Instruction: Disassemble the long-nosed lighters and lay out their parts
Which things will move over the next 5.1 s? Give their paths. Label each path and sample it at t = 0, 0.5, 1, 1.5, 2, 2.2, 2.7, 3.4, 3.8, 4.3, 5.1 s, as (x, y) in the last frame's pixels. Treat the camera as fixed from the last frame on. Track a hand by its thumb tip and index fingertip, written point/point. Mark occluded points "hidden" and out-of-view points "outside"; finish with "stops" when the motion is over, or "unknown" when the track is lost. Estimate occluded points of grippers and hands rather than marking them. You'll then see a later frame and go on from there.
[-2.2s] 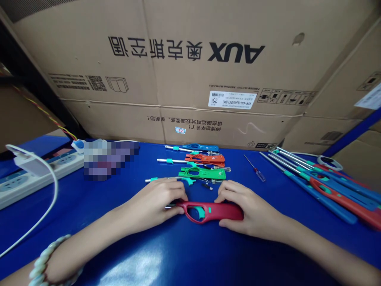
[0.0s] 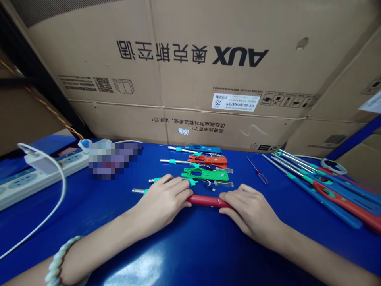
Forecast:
red long-nosed lighter: (199, 200) (200, 204) (203, 211) (204, 193) (206, 191) (203, 197) (202, 203) (202, 211) (202, 208) (194, 195) (176, 210)
left hand: (195, 200)/(191, 198) (195, 202)/(192, 200) (200, 211)/(196, 208) (185, 191)/(183, 180) (176, 186)/(171, 186) (185, 192)/(179, 197) (194, 205)/(181, 204) (196, 208)/(188, 209) (194, 203)/(191, 202) (186, 194)/(191, 193) (194, 215)/(215, 211)
right hand: (221, 206)/(220, 205) (218, 214)/(224, 209) (211, 223)/(221, 213) (221, 203)/(230, 201) (223, 201)/(231, 198) (221, 207)/(228, 203) (222, 213)/(229, 208) (220, 222)/(225, 214) (219, 219)/(225, 214) (222, 208)/(224, 202) (233, 188)/(233, 193)

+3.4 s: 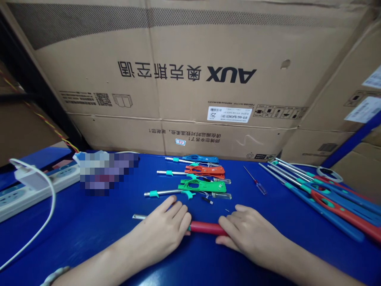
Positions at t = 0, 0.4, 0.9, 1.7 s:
red long-nosed lighter: (199, 227) (199, 225) (191, 210) (172, 228)
left hand: (193, 224)/(184, 226) (191, 219)/(188, 218) (182, 209)/(188, 207) (191, 233)/(213, 227)
right hand: (217, 240)/(224, 230) (216, 237)/(224, 230) (219, 224)/(222, 217) (231, 202)/(230, 206)

